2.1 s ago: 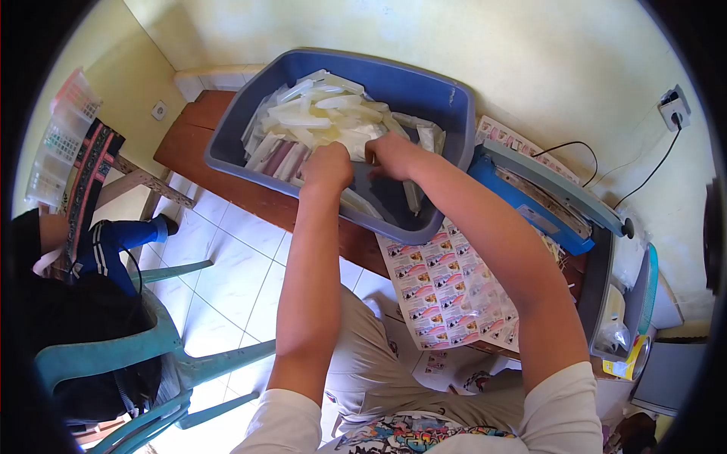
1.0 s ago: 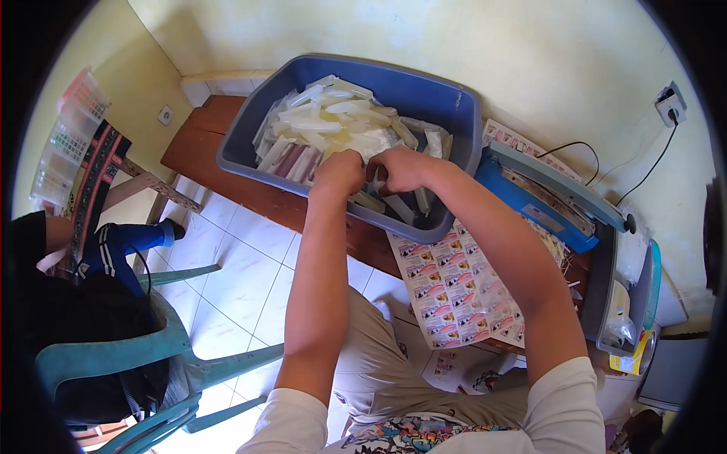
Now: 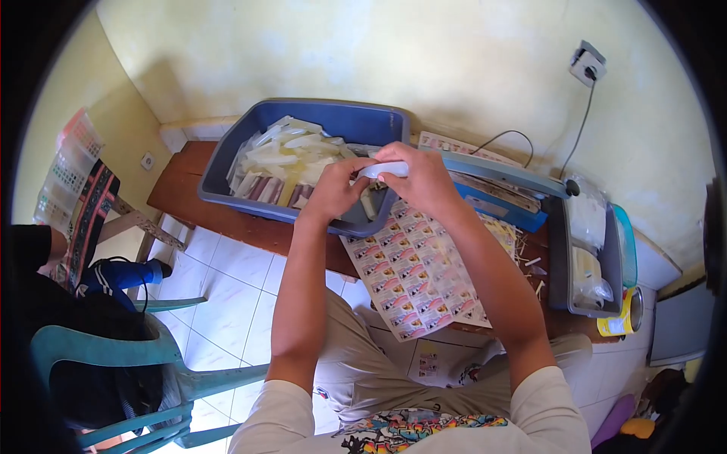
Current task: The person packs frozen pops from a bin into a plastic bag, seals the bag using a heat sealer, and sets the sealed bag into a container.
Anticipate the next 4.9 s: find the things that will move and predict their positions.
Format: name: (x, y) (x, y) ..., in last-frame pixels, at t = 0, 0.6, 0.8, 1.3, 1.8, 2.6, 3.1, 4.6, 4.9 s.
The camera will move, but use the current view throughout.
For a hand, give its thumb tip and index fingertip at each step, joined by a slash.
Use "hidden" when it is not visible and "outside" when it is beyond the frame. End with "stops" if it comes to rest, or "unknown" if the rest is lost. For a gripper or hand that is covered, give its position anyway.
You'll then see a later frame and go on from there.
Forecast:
clear plastic bag: (445, 252) (445, 252) (445, 252) (477, 263) (473, 259) (478, 255) (478, 254) (463, 245) (463, 245)
white frozen pop: (384, 170) (502, 255) (507, 272) (502, 287) (487, 266) (489, 257) (485, 249) hidden hidden
left hand: (368, 181)/(376, 164) (478, 265)/(486, 231) (467, 290)/(476, 262) (479, 270)/(475, 267) (483, 274)/(481, 267) (473, 265)/(468, 259) (467, 283)/(472, 261) (396, 222)/(399, 207) (307, 173)/(315, 163)
right hand: (381, 170)/(383, 153) (506, 263)/(506, 248) (512, 281)/(513, 266) (497, 293)/(499, 282) (488, 273)/(496, 267) (486, 279)/(495, 257) (489, 274)/(493, 259) (461, 263)/(462, 244) (367, 192)/(369, 169)

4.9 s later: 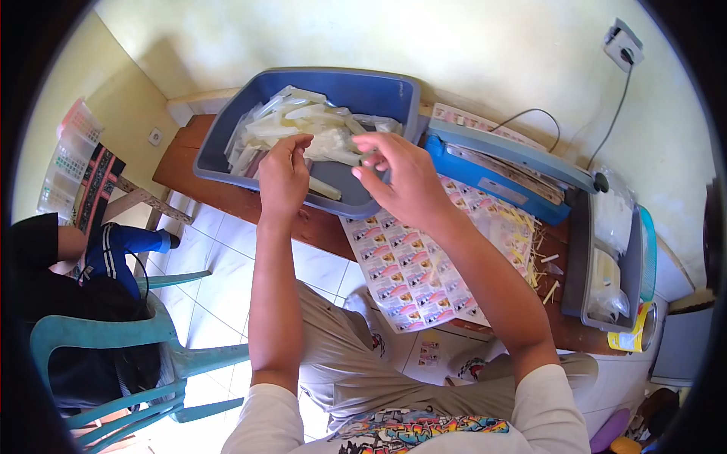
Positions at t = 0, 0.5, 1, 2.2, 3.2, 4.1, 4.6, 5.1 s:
pale yellow frozen pop: hidden (308, 181) (303, 170) (456, 196) (530, 285) (514, 269) (510, 259) (508, 249)
left hand: (297, 148)/(306, 137) (284, 167)/(289, 160) (282, 165)/(288, 156) (425, 188)/(429, 166) (495, 268)/(498, 262) (514, 265)/(510, 260) (508, 261)/(507, 257) (497, 268)/(505, 263)
right hand: (358, 171)/(361, 145) (317, 189)/(317, 171) (316, 186)/(321, 174) (452, 205)/(458, 186) (531, 292)/(540, 281) (507, 273)/(520, 271) (499, 280)/(513, 274) (497, 281)/(515, 270)

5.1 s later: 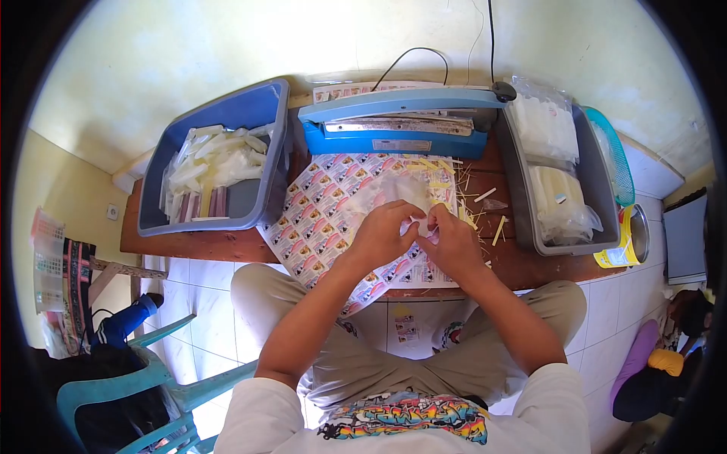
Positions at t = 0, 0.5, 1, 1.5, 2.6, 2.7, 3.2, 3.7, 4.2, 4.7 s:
clear plastic bag: (403, 201) (406, 200) (408, 204) (407, 211) hidden hidden hidden (379, 215) stops
purple frozen pop: (222, 202) (222, 202) (222, 202) (222, 202) hidden hidden hidden (207, 193) (249, 160) (400, 199)
left hand: (412, 226)/(419, 218) (413, 229)/(410, 217) (394, 240)/(410, 222) (397, 247)/(401, 223) (188, 200)/(189, 179) (187, 201)/(189, 181) (189, 204)/(195, 188) (192, 199)/(195, 187) (223, 171)/(223, 160) (367, 206)/(370, 182)
right hand: (420, 239)/(433, 222) (428, 232)/(429, 216) (439, 237)/(430, 222) (448, 251)/(435, 222) (208, 185)/(198, 173) (212, 189)/(205, 182) (225, 193)/(228, 195) (208, 194)/(205, 186) (242, 167)/(242, 150) (405, 213)/(413, 194)

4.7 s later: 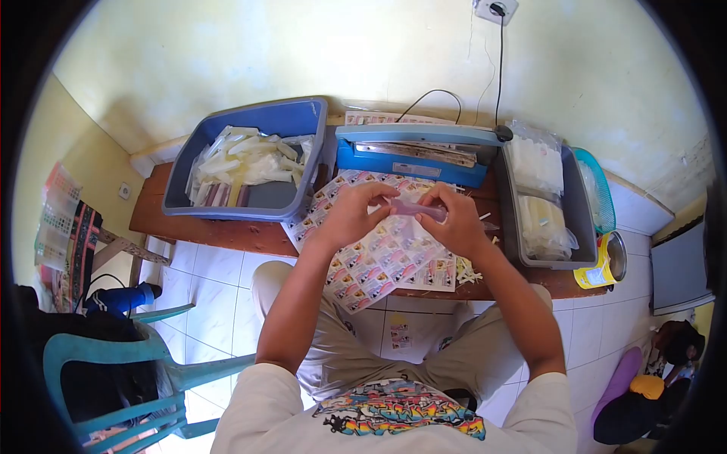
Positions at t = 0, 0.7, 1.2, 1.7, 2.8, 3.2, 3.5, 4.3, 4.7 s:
clear plastic bag: (402, 230) (419, 215) (416, 208) (422, 206) (419, 214) (418, 216) (418, 215) (413, 223) (415, 223)
purple frozen pop: (416, 209) (440, 245) (431, 239) (433, 231) hidden hidden hidden hidden hidden
left hand: (392, 210)/(396, 193) (406, 245)/(410, 234) (422, 227)/(420, 222) (429, 235)/(430, 230) (422, 245)/(423, 229) (419, 251)/(423, 235) (408, 245)/(419, 235) (391, 237)/(391, 219) (395, 242)/(397, 221)
right hand: (421, 218)/(428, 205) (448, 250)/(454, 239) (431, 241)/(441, 234) (435, 237)/(442, 232) (440, 246)/(443, 225) (439, 236)/(440, 227) (444, 242)/(438, 228) (432, 258)/(426, 230) (430, 261)/(423, 230)

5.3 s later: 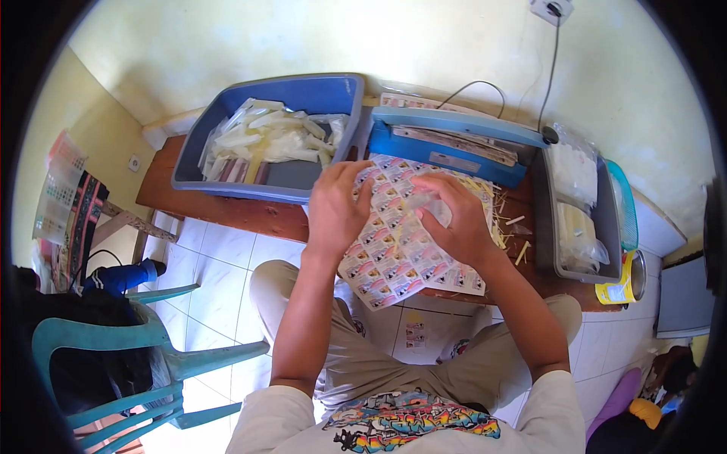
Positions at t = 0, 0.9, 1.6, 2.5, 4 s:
clear plastic bag: (423, 218) (423, 218) (423, 218) (423, 218) (453, 215)
white frozen pop: hidden (279, 147) (276, 150) (403, 159) (454, 240)
left hand: (368, 181)/(366, 164) (254, 148)/(259, 142) (256, 157)/(259, 152) (388, 162)/(389, 146) (440, 236)/(438, 227)
right hand: (421, 212)/(417, 180) (284, 139)/(281, 130) (289, 142)/(290, 138) (412, 170)/(412, 154) (450, 241)/(457, 231)

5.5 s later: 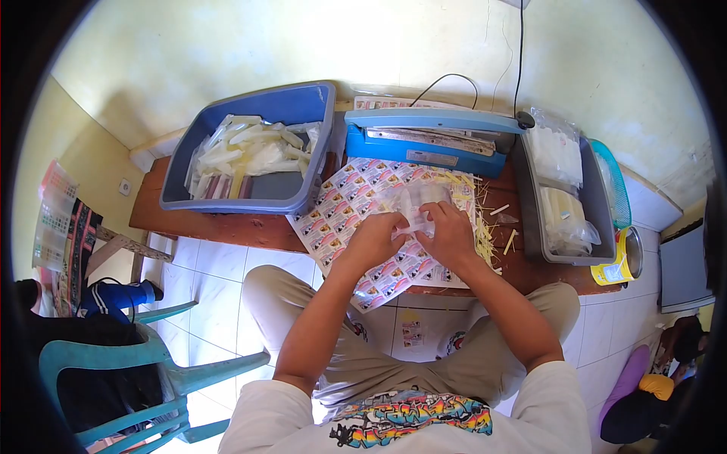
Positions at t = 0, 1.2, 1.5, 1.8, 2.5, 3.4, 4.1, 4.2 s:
clear plastic bag: (416, 207) (404, 193) (404, 193) (404, 193) (404, 193) (404, 193) (404, 193) hidden
left hand: (404, 239)/(404, 227) (258, 158)/(256, 152) (259, 145)/(257, 142) (267, 151)/(266, 147) (274, 157)/(271, 154) (266, 155)/(264, 155) (254, 151)/(244, 141) (248, 151)/(237, 138)
right hand: (420, 235)/(425, 212) (289, 154)/(285, 133) (277, 134)/(275, 119) (293, 146)/(295, 136) (300, 145)/(303, 142) (285, 137)/(284, 135) (276, 135)/(274, 131) (274, 132)/(272, 127)

